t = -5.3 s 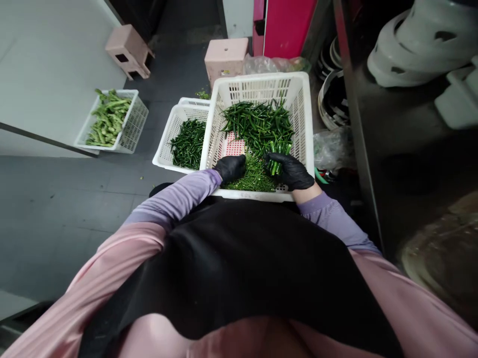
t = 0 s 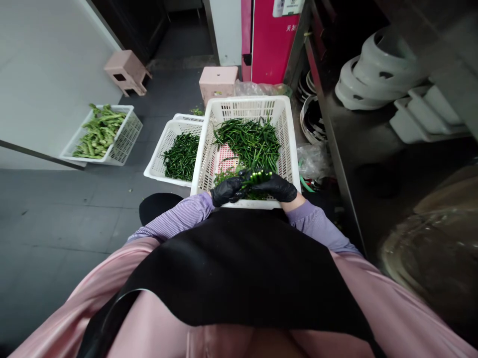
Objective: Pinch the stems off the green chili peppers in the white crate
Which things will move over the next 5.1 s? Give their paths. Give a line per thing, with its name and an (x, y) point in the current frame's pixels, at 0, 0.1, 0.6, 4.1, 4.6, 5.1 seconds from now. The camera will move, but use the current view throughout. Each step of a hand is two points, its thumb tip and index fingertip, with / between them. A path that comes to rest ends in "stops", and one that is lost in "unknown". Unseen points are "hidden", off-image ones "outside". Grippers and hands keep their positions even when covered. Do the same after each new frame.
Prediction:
bunch of green chili peppers: (258, 178) (258, 180) (251, 187) hidden hidden hidden
bunch of green chili peppers: hidden hidden hidden (260, 164) (280, 156) (278, 152)
left hand: (249, 180)/(245, 189) (252, 183)/(244, 190) (248, 174)/(243, 176) (262, 174)/(254, 177) (267, 177)/(268, 177) unknown
right hand: (249, 190)/(246, 180) (249, 193)/(245, 183) (244, 202)/(240, 192) (252, 159)/(263, 163) (281, 139)/(279, 148) (267, 148)/(273, 152)

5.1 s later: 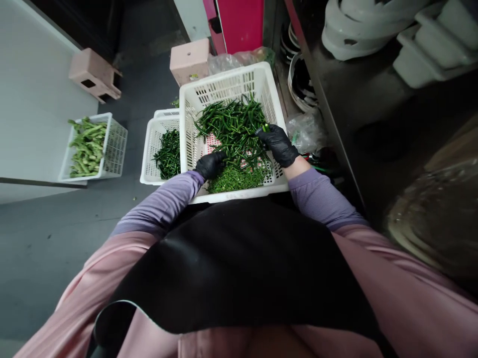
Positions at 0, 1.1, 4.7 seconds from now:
bunch of green chili peppers: (264, 132) (245, 155) (250, 153)
right hand: (252, 131)/(258, 133) (231, 161)/(242, 162) (237, 148)/(248, 150)

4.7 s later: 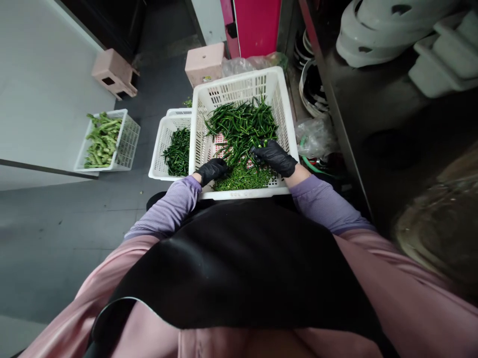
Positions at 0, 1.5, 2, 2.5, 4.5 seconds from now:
left hand: (231, 167)/(228, 171) (228, 167)/(227, 176) (240, 163)/(233, 161) (249, 159)/(244, 162) (232, 170)/(234, 165)
right hand: (245, 148)/(256, 150) (237, 155)/(243, 154) unknown

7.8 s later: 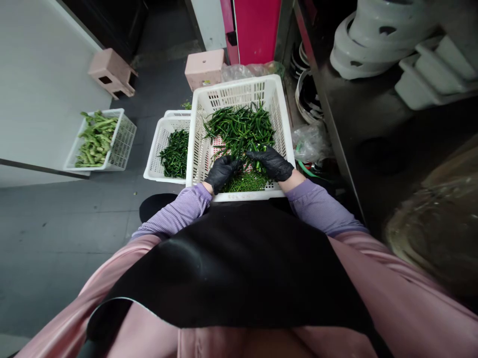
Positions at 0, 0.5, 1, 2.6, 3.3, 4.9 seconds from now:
bunch of green chili peppers: (256, 162) (258, 161) (257, 162) hidden (257, 166) (282, 131)
left hand: (249, 160)/(243, 163) (248, 159)/(240, 163) (245, 171)/(237, 169) (244, 162)/(237, 162) (235, 154)/(229, 164) (244, 169)/(248, 164)

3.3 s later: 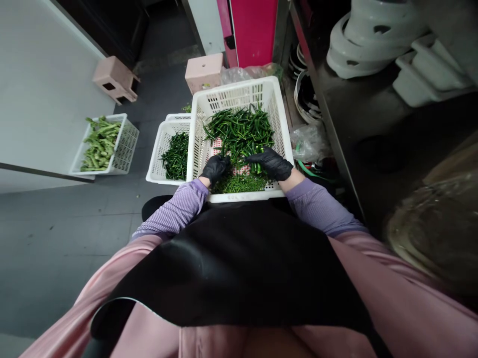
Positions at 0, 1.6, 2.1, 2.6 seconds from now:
bunch of green chili peppers: (255, 166) (279, 132) (272, 140) (257, 165)
left hand: (234, 155)/(229, 165) (244, 169)/(248, 165) (243, 170)/(243, 164) (242, 163)/(235, 164)
right hand: (241, 159)/(248, 156) (262, 128)/(268, 125) (255, 131)/(261, 127) (242, 158)/(241, 153)

